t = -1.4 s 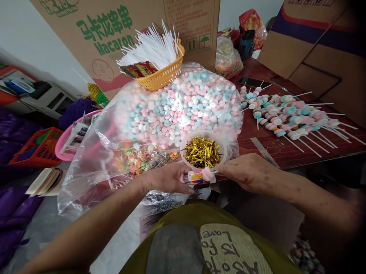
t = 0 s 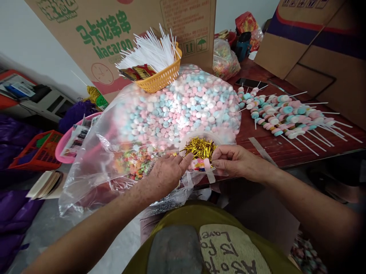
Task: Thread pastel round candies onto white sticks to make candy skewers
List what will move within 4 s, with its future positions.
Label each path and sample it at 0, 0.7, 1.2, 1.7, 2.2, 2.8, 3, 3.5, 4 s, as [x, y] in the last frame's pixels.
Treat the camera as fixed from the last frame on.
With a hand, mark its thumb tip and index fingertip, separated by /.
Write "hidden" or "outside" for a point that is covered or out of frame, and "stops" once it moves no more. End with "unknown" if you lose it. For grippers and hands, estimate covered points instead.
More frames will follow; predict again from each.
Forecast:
pastel candy skewer on a white stick: [198, 164] [192, 172] [189, 173] [194, 173] [194, 173] [189, 169] [188, 168] [189, 169] [185, 180]
clear printed candy wrapper: [193, 167] [190, 173] [188, 174] [193, 174] [193, 175] [188, 172] [187, 172] [188, 173] [183, 184]
left hand: [180, 171]/[189, 157] [195, 180]/[188, 173] [195, 187]/[198, 156] [202, 183]/[202, 175] [197, 167]/[195, 173] [189, 160]/[191, 167] [187, 161]/[188, 168] [189, 162]/[190, 168] [189, 169]/[191, 179]
right hand: [213, 163]/[217, 167] [210, 167]/[218, 176] [200, 169]/[206, 176] [198, 166]/[203, 173] [196, 163]/[191, 162] [192, 162]/[193, 171] [195, 155]/[192, 157] [194, 156]/[201, 167] [195, 147]/[195, 157]

